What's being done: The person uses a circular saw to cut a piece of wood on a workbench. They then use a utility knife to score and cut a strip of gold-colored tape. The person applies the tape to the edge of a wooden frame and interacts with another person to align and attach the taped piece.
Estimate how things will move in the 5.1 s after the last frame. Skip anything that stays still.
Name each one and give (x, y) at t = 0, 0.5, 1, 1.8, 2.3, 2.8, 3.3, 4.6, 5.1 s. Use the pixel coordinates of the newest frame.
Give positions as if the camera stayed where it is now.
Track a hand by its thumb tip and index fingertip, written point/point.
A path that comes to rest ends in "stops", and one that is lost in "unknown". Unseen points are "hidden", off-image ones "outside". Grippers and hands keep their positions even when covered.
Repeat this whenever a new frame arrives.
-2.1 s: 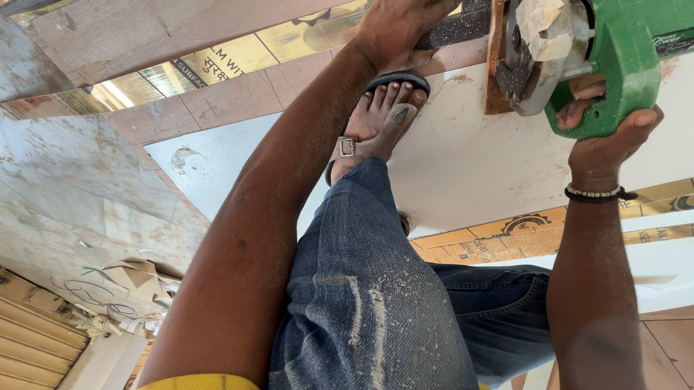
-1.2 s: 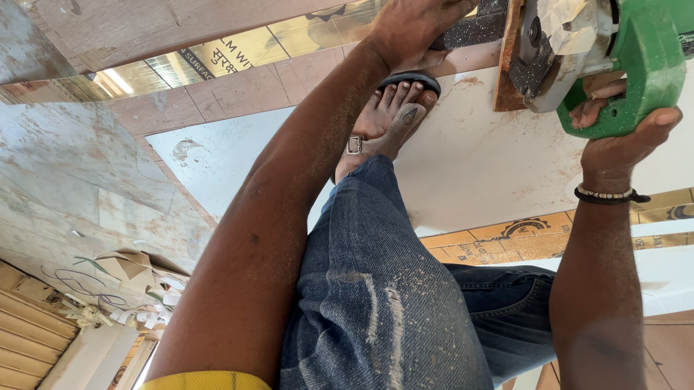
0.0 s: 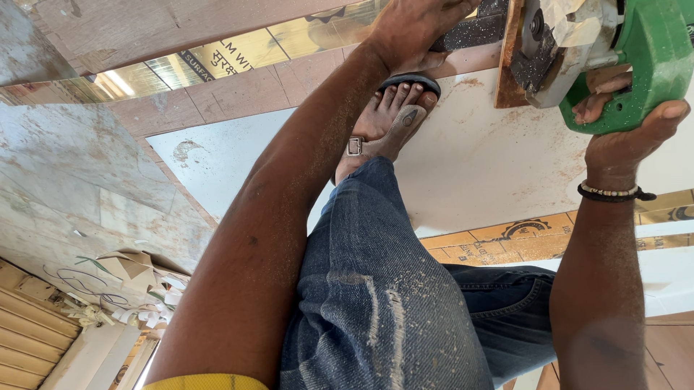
green circular saw: (599, 51) (598, 50) (597, 49) (599, 49) (598, 45) (599, 44) (602, 44) (598, 34) (599, 35)
right hand: (679, 124)/(602, 104) (681, 117)/(605, 100) (687, 115)/(608, 100) (689, 110)/(607, 97) outside/(611, 95) outside/(614, 92) outside/(614, 90) outside/(619, 80) (693, 82)/(622, 69)

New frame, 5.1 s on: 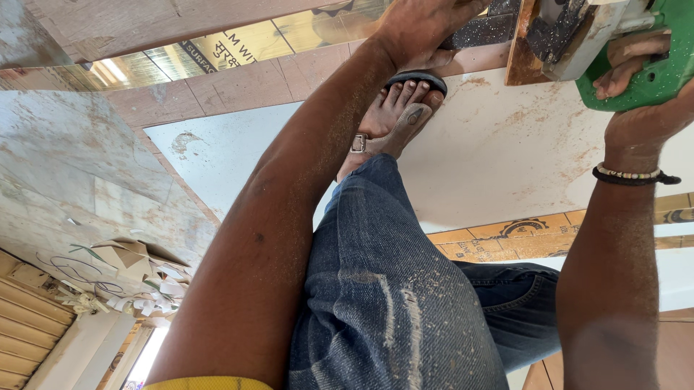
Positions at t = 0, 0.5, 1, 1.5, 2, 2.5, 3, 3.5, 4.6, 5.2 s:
green circular saw: (609, 38) (610, 38) (617, 41) (673, 146) (663, 172) outside stops
long gold laminate strip: (247, 46) (248, 45) (249, 46) (258, 45) (292, 39) (283, 37) (267, 47) (294, 83) (208, 199) outside
dark metal try square: (496, 22) (497, 21) (499, 18) outside outside outside (644, 37) outside (656, 28) (656, 28)
left hand: (447, 61)/outside (447, 60)/outside (448, 58)/outside (454, 57)/outside (456, 57)/outside (447, 35)/outside (445, 28)/outside (464, 56)/(451, 59) (394, 221)/(389, 189) outside
right hand: outside/(629, 73) outside/(636, 57) outside/(649, 85) outside (605, 191)/(609, 180) (524, 65)/(518, 62) (531, 112)/(529, 105) (587, 115)/(600, 84) (503, 213)/(502, 177) unknown

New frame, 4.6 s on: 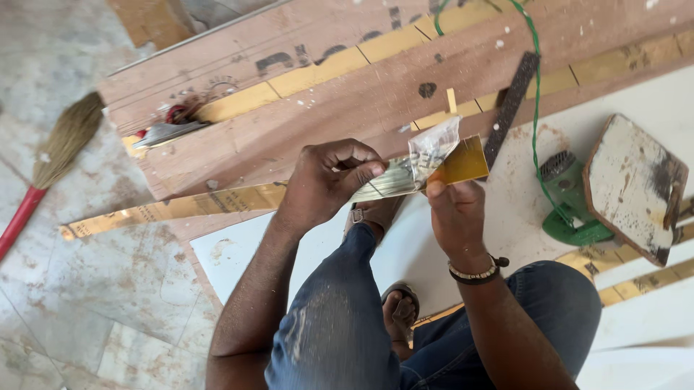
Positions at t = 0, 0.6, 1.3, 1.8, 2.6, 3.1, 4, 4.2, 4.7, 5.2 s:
long gold laminate strip: (271, 197) outside (267, 272) (212, 140) (232, 259) (232, 250) (217, 258) (218, 259) (235, 266) (235, 261)
hand plane with red knob: (171, 127) (171, 127) (171, 127) (171, 127) (200, 125) (225, 117) stops
left hand: (379, 175)/(374, 167) outside (297, 361)/(296, 380) (211, 162)/(206, 158) (229, 138)/(205, 142) (219, 139)/(203, 141) (218, 139)/(201, 141) (219, 139)/(202, 141) (201, 155)/(202, 166) (196, 148)/(188, 165)
right hand: (448, 183)/(442, 169) outside (235, 153)/(242, 155) (237, 153)/(247, 149) (201, 129)/(205, 117) (208, 113)/(227, 106) (216, 34)/(234, 28) (204, 41)/(224, 33) (196, 48)/(203, 36) (198, 123)/(212, 118)

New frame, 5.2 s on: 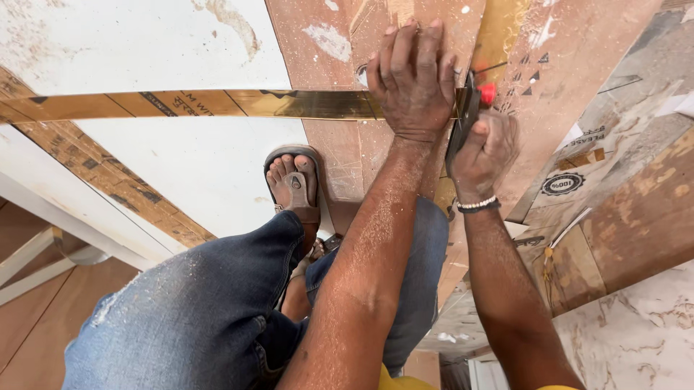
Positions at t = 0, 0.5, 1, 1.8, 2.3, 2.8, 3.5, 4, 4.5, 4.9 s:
long gold laminate strip: (222, 103) (228, 99) (229, 107) (229, 109) (234, 106) (234, 113) (239, 110) (243, 113) (234, 117) (238, 121)
hand plane with red knob: (466, 119) (468, 111) (480, 73) (481, 80) (481, 83) (468, 116) (476, 95) (476, 94) (479, 56) (474, 91)
left hand: (453, 55)/(431, 25) (454, 52)/(444, 19) (456, 52)/(445, 19) (454, 53)/(443, 22) (454, 54)/(443, 25) (451, 55)/(439, 27) (452, 53)/(442, 26) (451, 57)/(443, 28) (452, 56)/(445, 25) (450, 61)/(441, 30)
right hand: (482, 118)/(477, 120) (487, 107)/(484, 113) (496, 86)/(492, 86) (497, 90)/(492, 94) (498, 83)/(491, 86) (488, 106)/(483, 102) (491, 96)/(491, 91) (490, 97)/(486, 93) (508, 28)/(516, 22) (496, 77)/(497, 61)

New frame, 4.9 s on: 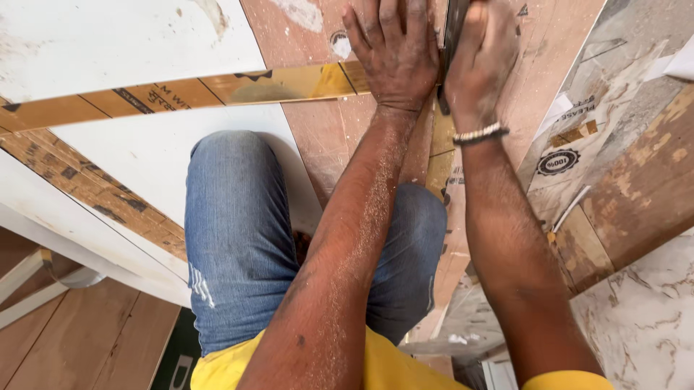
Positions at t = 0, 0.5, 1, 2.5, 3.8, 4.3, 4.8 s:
long gold laminate strip: (206, 91) (197, 84) (131, 116) outside outside outside outside
hand plane with red knob: (454, 38) (453, 5) (469, 71) stops
left hand: (427, 11)/outside (427, 8)/outside (412, 30)/outside outside outside outside outside
right hand: (477, 23)/(477, 11) outside (527, 216)/(546, 202) outside outside outside (299, 113)/outside

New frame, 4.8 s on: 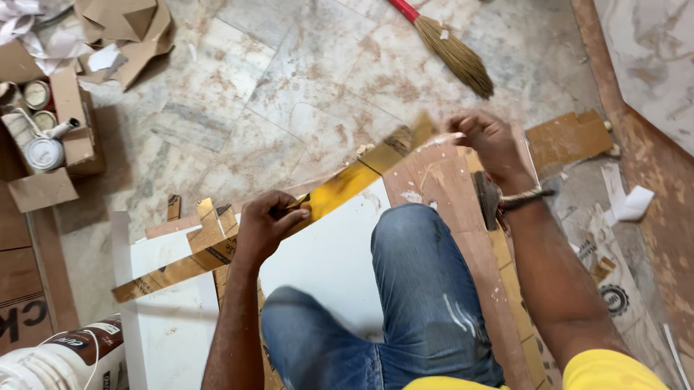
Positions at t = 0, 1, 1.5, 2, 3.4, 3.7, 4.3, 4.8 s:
long gold laminate strip: (287, 214) (254, 120) (366, 55) outside outside outside outside outside
left hand: (308, 214)/(293, 211) (260, 104)/(257, 100) outside outside unknown
right hand: (459, 141)/(466, 130) (432, 197)/(437, 169) outside unknown

